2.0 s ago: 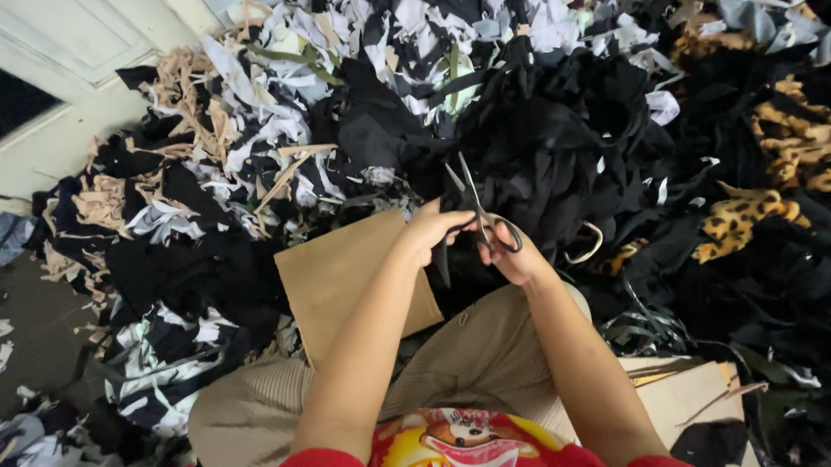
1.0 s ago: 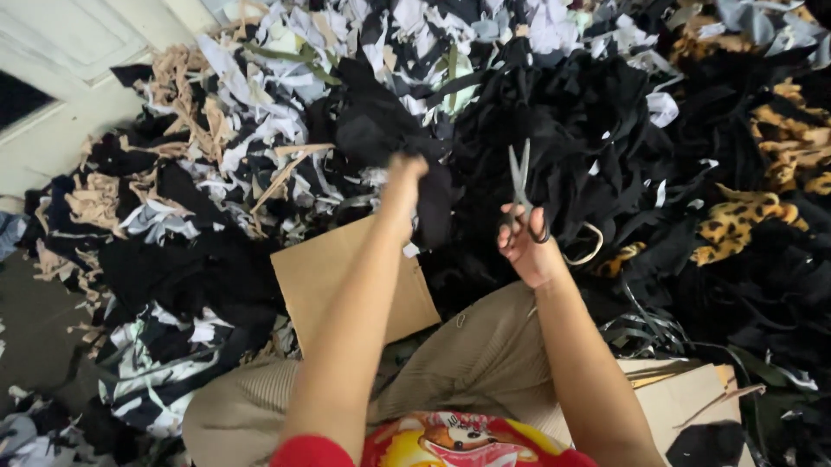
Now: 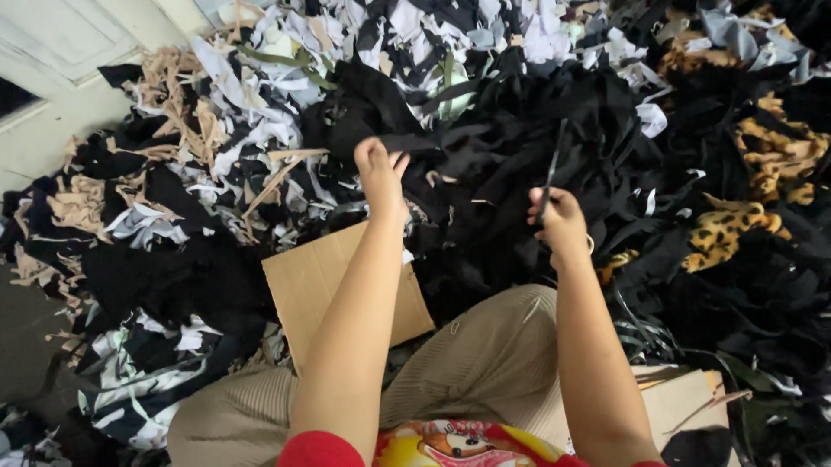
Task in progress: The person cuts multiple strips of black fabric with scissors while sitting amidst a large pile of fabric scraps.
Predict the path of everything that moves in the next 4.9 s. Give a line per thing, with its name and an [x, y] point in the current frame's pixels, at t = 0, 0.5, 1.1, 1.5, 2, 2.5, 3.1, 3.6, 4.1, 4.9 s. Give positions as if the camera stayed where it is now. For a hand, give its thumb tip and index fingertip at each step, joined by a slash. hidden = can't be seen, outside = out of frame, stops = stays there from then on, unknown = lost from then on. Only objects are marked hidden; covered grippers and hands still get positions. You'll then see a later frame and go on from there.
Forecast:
black-handled metal scissors: [549, 178] [530, 206] [481, 217] [536, 182] [501, 225] [503, 217] [588, 144] [555, 186] [502, 222] [502, 219]
black fabric piece: hidden hidden hidden hidden hidden [452, 223] [510, 215] [449, 210] [446, 205] [463, 233]
left hand: [384, 142]/[376, 137] [459, 186]/[455, 183] [438, 194]/[436, 188] [388, 163]/[385, 161] [441, 214]/[433, 201] [444, 223]/[440, 219] [476, 187]/[477, 190] [453, 165]/[443, 151] [455, 177]/[440, 156] [495, 209]/[485, 211]
right hand: [532, 187]/[539, 191] [522, 214]/[521, 216] [511, 250]/[474, 230] [536, 195]/[523, 195] [498, 237]/[494, 237] [488, 242]/[493, 218] [525, 194]/[546, 153] [530, 228]/[532, 189] [523, 256]/[486, 236] [533, 249]/[488, 240]

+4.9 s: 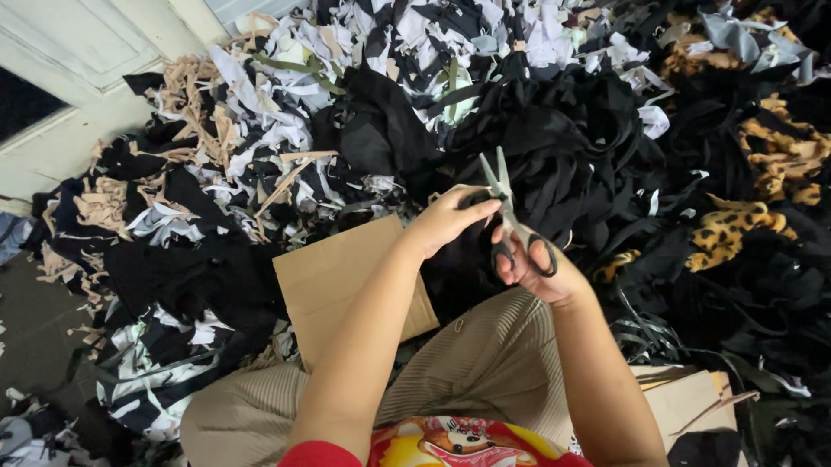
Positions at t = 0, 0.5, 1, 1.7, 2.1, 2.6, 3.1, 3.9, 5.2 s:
black-handled metal scissors: [508, 214] [509, 226] [565, 193] [502, 244] [496, 226] [497, 207] [538, 182] [596, 133] [578, 155]
black fabric piece: [470, 227] [472, 231] [481, 231] [463, 211] [453, 215] [471, 226] [493, 210] [508, 162] hidden
left hand: [501, 203]/[491, 206] [502, 207]/[498, 218] [501, 177]/[507, 174] [436, 203]/[473, 172] [465, 190]/[453, 170] [487, 201]/[489, 195] [492, 203]/[491, 199] [476, 138]/[462, 137] [432, 193]/[435, 164]
right hand: [538, 243]/[494, 236] [546, 259]/[494, 236] [591, 217]/[549, 202] [549, 271]/[493, 261] [544, 251]/[483, 244] [548, 227]/[484, 223] [499, 222]/[524, 179] [545, 156]/[572, 141] [535, 194]/[555, 168]

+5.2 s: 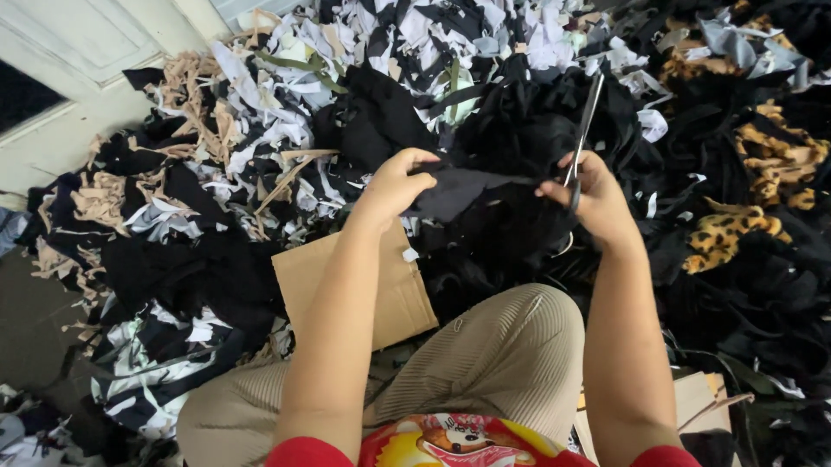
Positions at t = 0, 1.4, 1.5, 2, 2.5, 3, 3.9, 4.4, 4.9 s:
black-handled metal scissors: [578, 149] [487, 213] [488, 213] [493, 218] [528, 191] [525, 203] [546, 173] [467, 232] [495, 210]
black fabric piece: [465, 189] [463, 211] [466, 213] [471, 221] [449, 170] hidden hidden hidden hidden
black fabric piece: hidden hidden hidden hidden hidden hidden [434, 172] [427, 189] [457, 185]
left hand: [433, 185]/[436, 156] [472, 185]/[468, 178] [476, 196]/[478, 191] [482, 217]/[490, 218] [436, 143]/[433, 143] [472, 221]/[445, 211] [418, 165]/[406, 148] [412, 160]/[403, 149] [464, 171]/[457, 147]
right hand: [534, 188]/[554, 163] [504, 240]/[480, 225] [516, 239]/[481, 226] [550, 228]/[482, 236] [571, 210]/[513, 211] [517, 219]/[512, 211] [531, 195]/[540, 191] [479, 250]/[454, 236] [501, 233]/[490, 215]

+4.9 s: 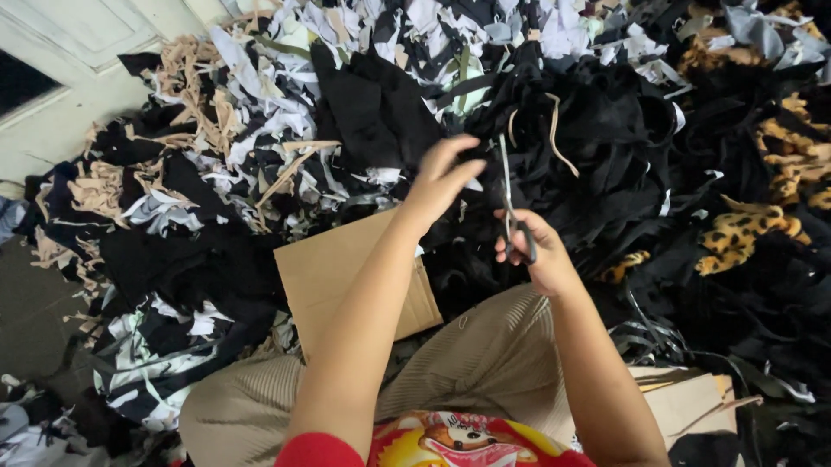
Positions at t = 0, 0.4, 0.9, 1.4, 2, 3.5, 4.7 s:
black-handled metal scissors: [508, 208] [521, 217] [519, 212] [520, 200] [516, 207] [582, 183] [587, 170]
black fabric piece: [470, 182] [499, 187] [503, 207] [504, 202] [498, 209] [349, 77] [362, 99]
left hand: [478, 167]/[471, 141] [516, 195]/[512, 149] [511, 218]/[515, 224] [510, 212]/[503, 212] [506, 214]/[497, 219] [387, 104]/[384, 108] [513, 127]/[507, 117]
right hand: [513, 231]/[502, 212] [542, 249]/[507, 224] [557, 241]/[510, 225] [565, 222]/[502, 221] [563, 214]/[506, 223] [551, 218]/[575, 196] [540, 199]/[570, 178]

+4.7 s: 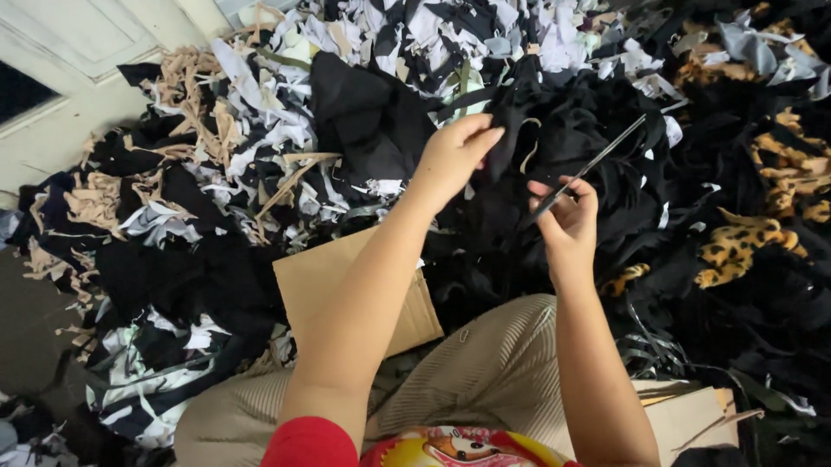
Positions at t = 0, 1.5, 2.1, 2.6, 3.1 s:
black-handled metal scissors: [578, 176] [548, 204] [533, 208] [521, 168] [534, 201]
black fabric strip: hidden hidden [458, 135] [464, 144] [521, 190]
left hand: [505, 134]/[499, 125] [472, 245]/[463, 233] [423, 101]/[418, 99] [445, 153]/[448, 131] [523, 192]/[519, 204]
right hand: [532, 204]/[561, 184] [523, 231]/[542, 211] [517, 247]/[521, 230] [533, 189]/[508, 183] [569, 227]/[519, 214]

